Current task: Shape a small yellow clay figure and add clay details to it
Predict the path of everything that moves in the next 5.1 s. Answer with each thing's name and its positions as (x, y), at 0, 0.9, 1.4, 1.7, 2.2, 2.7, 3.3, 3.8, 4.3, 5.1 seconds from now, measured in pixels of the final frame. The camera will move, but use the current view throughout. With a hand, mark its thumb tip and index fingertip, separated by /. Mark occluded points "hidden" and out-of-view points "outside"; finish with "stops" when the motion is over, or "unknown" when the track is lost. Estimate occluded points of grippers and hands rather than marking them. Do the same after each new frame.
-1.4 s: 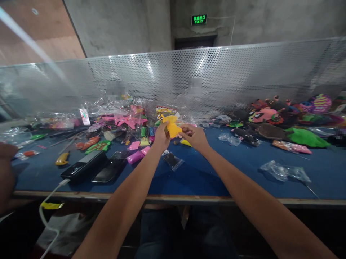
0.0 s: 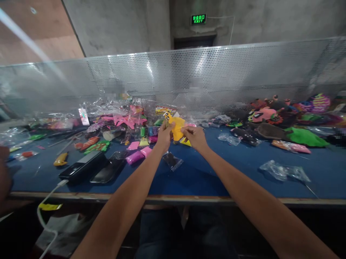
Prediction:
yellow clay figure: (176, 127) (174, 126) (175, 125) (176, 125) (178, 126) (178, 126) (182, 133) (182, 133) (176, 128) (175, 125)
left hand: (177, 122)/(175, 122) (174, 121)/(171, 122) (174, 121)/(171, 121) (175, 121)/(172, 121) (177, 122)/(174, 122) (178, 123)/(175, 122) (186, 131)/(184, 129) (185, 131)/(182, 129) (177, 123)/(172, 122) (177, 122)/(173, 121)
right hand: (179, 129)/(179, 132) (176, 134)/(179, 133) (176, 136)/(179, 136) (174, 139)/(177, 138) (173, 138)/(175, 137) (175, 139)/(176, 138) (175, 145)/(172, 143) (175, 147)/(173, 149) (174, 146)/(175, 137) (175, 136)/(177, 134)

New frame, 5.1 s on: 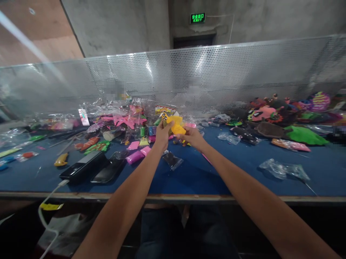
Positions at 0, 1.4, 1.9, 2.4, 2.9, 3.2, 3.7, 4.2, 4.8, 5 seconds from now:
right hand: (175, 136)/(177, 134) (182, 129)/(180, 127) (181, 128)/(178, 126) (173, 136)/(177, 142) (180, 127)/(173, 134) (180, 127)/(174, 134) (172, 139)/(175, 141) (172, 142)/(177, 142) (172, 140)/(174, 142) (173, 139)/(171, 142)

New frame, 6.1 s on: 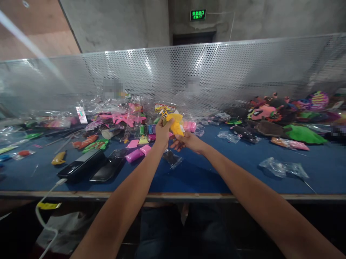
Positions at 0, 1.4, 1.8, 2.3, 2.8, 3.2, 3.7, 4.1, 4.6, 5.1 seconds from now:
yellow clay figure: (174, 123) (177, 126) (180, 126) (177, 131) (178, 129) (182, 127) (175, 124) (162, 127) (177, 126) (174, 124)
left hand: (175, 119)/(171, 120) (175, 117)/(176, 123) (173, 117)/(175, 120) (171, 116)/(171, 119) (166, 113)/(170, 116) (173, 118)/(173, 121) (170, 120)/(171, 120) (164, 120)/(170, 118) (175, 121)/(173, 120) (173, 119)/(173, 122)
right hand: (173, 135)/(170, 139) (174, 134)/(177, 139) (175, 130)/(178, 134) (173, 134)/(174, 137) (175, 133)/(175, 133) (177, 128)/(177, 129) (177, 129)/(176, 126) (171, 138)/(173, 140) (177, 136)/(179, 136) (172, 140)/(177, 139)

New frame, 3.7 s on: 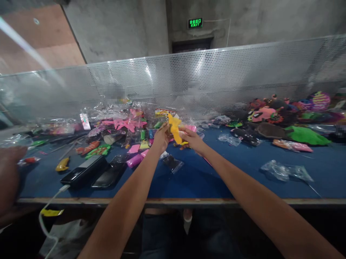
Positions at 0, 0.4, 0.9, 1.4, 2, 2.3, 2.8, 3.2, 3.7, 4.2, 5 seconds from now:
yellow clay figure: (175, 129) (162, 132) (177, 130) (174, 129) (174, 128) (175, 128) (176, 131) (174, 128) (176, 129) (178, 130) (179, 129)
left hand: (170, 125)/(171, 124) (164, 125)/(170, 123) (175, 126)/(173, 124) (173, 124)/(173, 127) (172, 123)/(170, 126) (174, 124)/(173, 126) (177, 126)/(177, 127) (174, 123)/(170, 125) (176, 124)/(174, 126) (179, 126)/(177, 126) (176, 124)/(174, 124)
right hand: (177, 134)/(176, 131) (171, 143)/(173, 145) (177, 140)/(180, 140) (172, 144)/(178, 143) (176, 142)/(178, 144) (177, 142)/(178, 144) (178, 142)/(176, 142) (177, 141)/(177, 132) (177, 142)/(176, 139) (179, 141)/(176, 141) (178, 133)/(182, 135)

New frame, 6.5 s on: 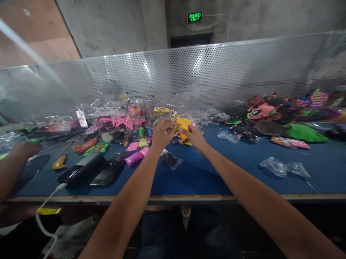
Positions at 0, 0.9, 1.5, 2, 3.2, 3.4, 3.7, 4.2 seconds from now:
yellow clay figure: (182, 127) (183, 125) (176, 124) (169, 122) (168, 122) (167, 123) (167, 122) (161, 120)
left hand: (176, 126)/(177, 124) (174, 123)/(170, 118) (169, 120)/(173, 121) (165, 120)/(170, 117) (164, 118)/(169, 114) (162, 118)/(168, 114) (159, 118)/(163, 114) (152, 118)/(155, 113)
right hand: (178, 129)/(181, 131) (181, 126)/(182, 127) (183, 124)/(179, 127) (178, 129)/(179, 129) (180, 126)/(181, 129) (181, 126)/(182, 130) (181, 126)/(182, 130) (184, 123)/(185, 125)

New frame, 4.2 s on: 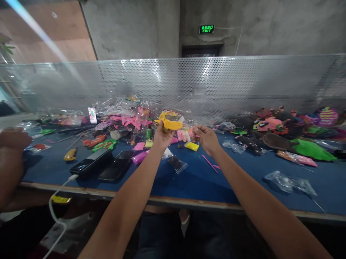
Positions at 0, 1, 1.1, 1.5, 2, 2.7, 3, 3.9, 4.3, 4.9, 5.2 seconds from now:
yellow clay figure: (170, 123) (161, 124) (163, 124) (176, 126) (186, 133) (187, 133) (185, 133) (186, 151) (187, 147) (188, 145) (186, 148)
left hand: (161, 121)/(165, 116) (153, 122)/(156, 120) unknown
right hand: (193, 129)/(194, 131) (195, 135)/(197, 137) (191, 138)/(192, 140) (185, 135)/(185, 130) (178, 148)/(181, 149) (179, 146)/(182, 150) (182, 146)/(183, 150) (196, 146)/(191, 143) (199, 151)/(192, 152) (189, 151)/(189, 150) (186, 155)/(185, 148)

